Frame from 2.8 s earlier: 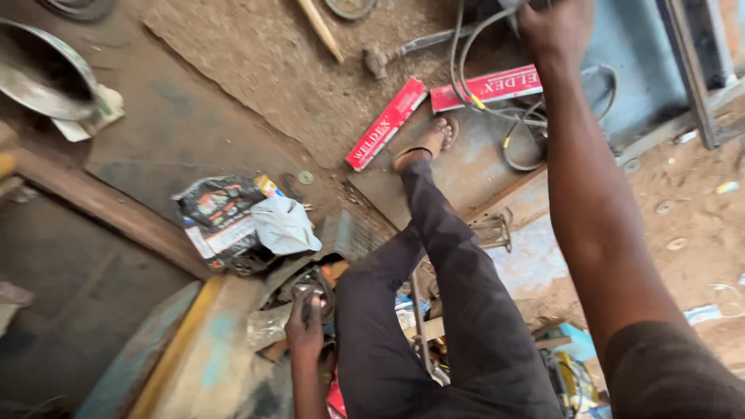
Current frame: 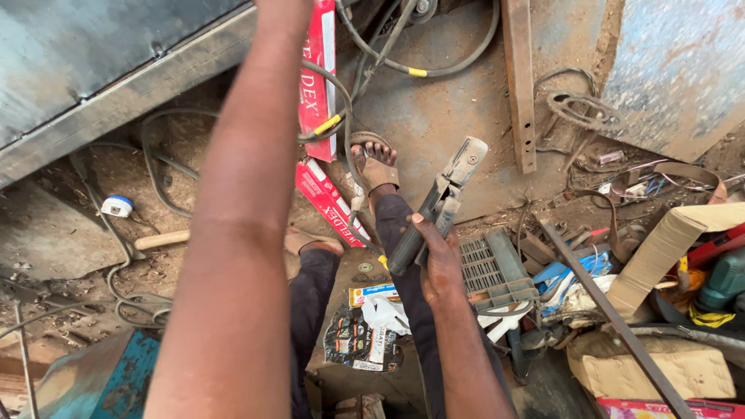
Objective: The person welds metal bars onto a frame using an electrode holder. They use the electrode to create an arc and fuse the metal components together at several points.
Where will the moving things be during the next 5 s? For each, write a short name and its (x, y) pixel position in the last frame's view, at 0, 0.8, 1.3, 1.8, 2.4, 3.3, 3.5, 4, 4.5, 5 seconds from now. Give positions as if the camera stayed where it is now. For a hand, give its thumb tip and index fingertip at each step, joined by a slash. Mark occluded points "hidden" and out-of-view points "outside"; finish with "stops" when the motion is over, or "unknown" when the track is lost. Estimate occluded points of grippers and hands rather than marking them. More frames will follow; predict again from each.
welding electrode holder: (440, 200) (444, 199) (408, 204) (108, 319) outside (0, 163) (31, 167) (113, 154) (89, 131) (125, 109)
thin welding electrode rod: hidden hidden (108, 235) (9, 286) outside outside outside (25, 32) outside outside
right hand: (417, 219)/(421, 215) (423, 218)/(423, 213) (399, 246)/(400, 217) (143, 401)/(139, 311) (4, 313)/(40, 239) (23, 240)/(23, 165) (9, 228)/(62, 165) (83, 187)/(122, 145) (65, 166)/(93, 129) (80, 135)/(135, 104)

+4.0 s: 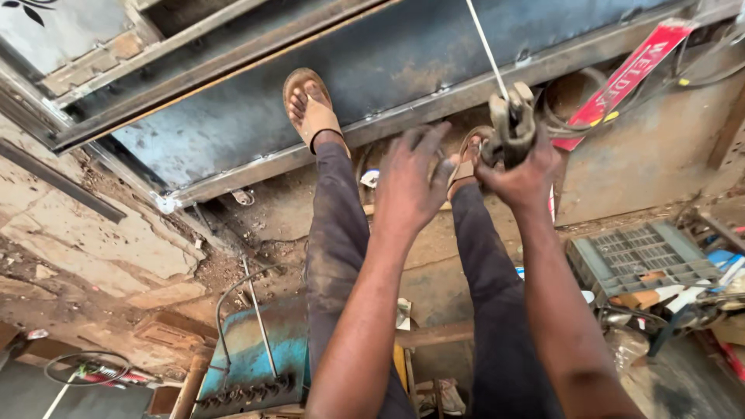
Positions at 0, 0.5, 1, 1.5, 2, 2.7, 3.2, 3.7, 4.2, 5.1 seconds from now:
welding electrode holder: (512, 128) (498, 111) (533, 95) (483, 109) (501, 106) (502, 105) (502, 101) (499, 100) (501, 97) (483, 106)
thin welding electrode rod: (484, 42) (476, 29) (520, 8) (456, 23) (479, 23) (480, 21) (477, 18) (471, 16) (481, 26) (452, 21)
left hand: (452, 162)/(445, 123) (460, 167)/(450, 140) (457, 165)/(452, 145) (456, 164)/(453, 146) (457, 162)/(452, 147) (461, 171)/(451, 136) (474, 186)/(456, 134) (479, 192)/(458, 135) (473, 195)/(461, 132) (486, 208)/(449, 152)
right hand: (475, 153)/(517, 122) (461, 138)/(504, 110) (499, 113)/(524, 93) (454, 144)/(489, 108) (466, 136)/(503, 104) (467, 136)/(501, 106) (464, 133)/(502, 108) (462, 134)/(501, 103) (464, 133)/(510, 93) (454, 139)/(491, 99)

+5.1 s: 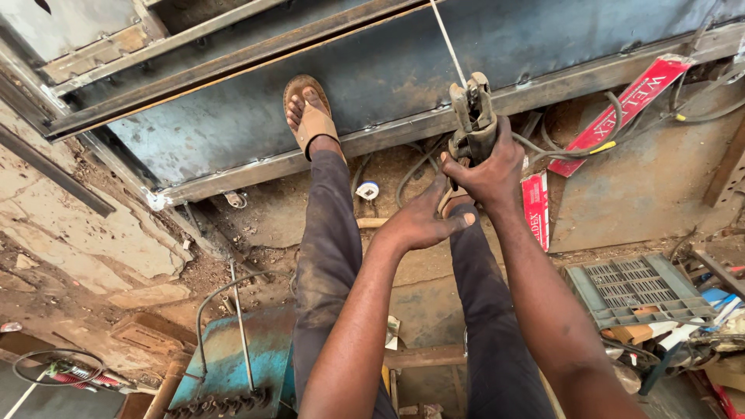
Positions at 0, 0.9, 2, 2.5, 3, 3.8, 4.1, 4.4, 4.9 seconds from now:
welding electrode holder: (474, 123) (473, 123) (472, 120) (490, 114) outside outside outside outside outside
thin welding electrode rod: (447, 41) (447, 42) (447, 44) (474, 1) outside outside outside outside outside
left hand: (472, 223)/(440, 167) (470, 225)/(444, 160) (472, 224)/(444, 155) (453, 238)/(436, 166) (429, 176)/(354, 36) outside outside outside outside
right hand: (444, 154)/(482, 117) (443, 154)/(480, 123) (440, 151)/(475, 121) (441, 143)/(495, 108) (350, 15)/outside outside outside outside outside

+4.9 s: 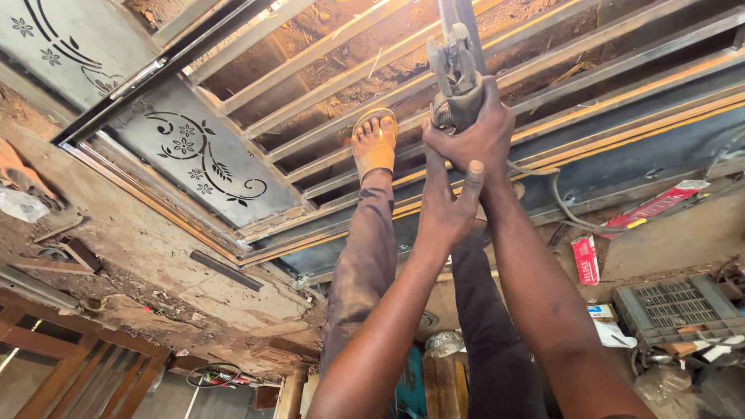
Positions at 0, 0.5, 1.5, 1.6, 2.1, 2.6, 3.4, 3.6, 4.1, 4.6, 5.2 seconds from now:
thin welding electrode rod: (443, 19) (447, 23) (446, 17) (448, 22) (447, 19) (448, 20) (448, 23) (448, 23) (445, 24) (448, 30) (461, 22)
left hand: (483, 167)/(427, 130) (489, 168)/(430, 129) (483, 168)/(426, 126) (488, 167)/(429, 132) (485, 168)/(428, 131) (489, 170)/(442, 127) (490, 170)/(426, 130) (489, 170)/(427, 131) (488, 169)/(427, 133) (499, 172)/(430, 133) (497, 172)/(434, 133)
right hand: (425, 122)/(468, 90) (430, 125)/(469, 89) (432, 126)/(472, 85) (424, 123)/(465, 74) (427, 120)/(466, 87) (431, 132)/(472, 99) (429, 124)/(469, 91) (431, 124)/(467, 87) (426, 122)/(465, 91) (428, 127)/(467, 87) (435, 120)/(475, 88)

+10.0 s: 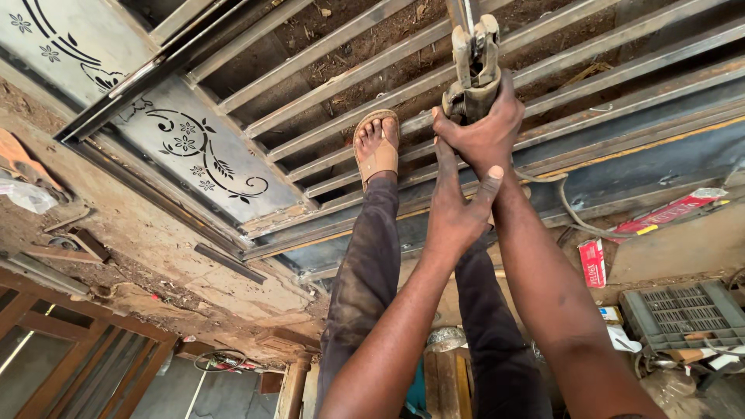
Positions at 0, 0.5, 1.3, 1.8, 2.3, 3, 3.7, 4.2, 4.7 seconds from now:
thin welding electrode rod: (469, 14) (470, 14) (456, 24) stops
right hand: (435, 111)/(475, 75) (437, 109)/(477, 77) (430, 123)/(469, 78) (431, 119)/(467, 91) (429, 119)/(465, 89) (432, 117)/(470, 85) (430, 112)/(467, 79) (427, 115)/(469, 72) (427, 116)/(470, 78)

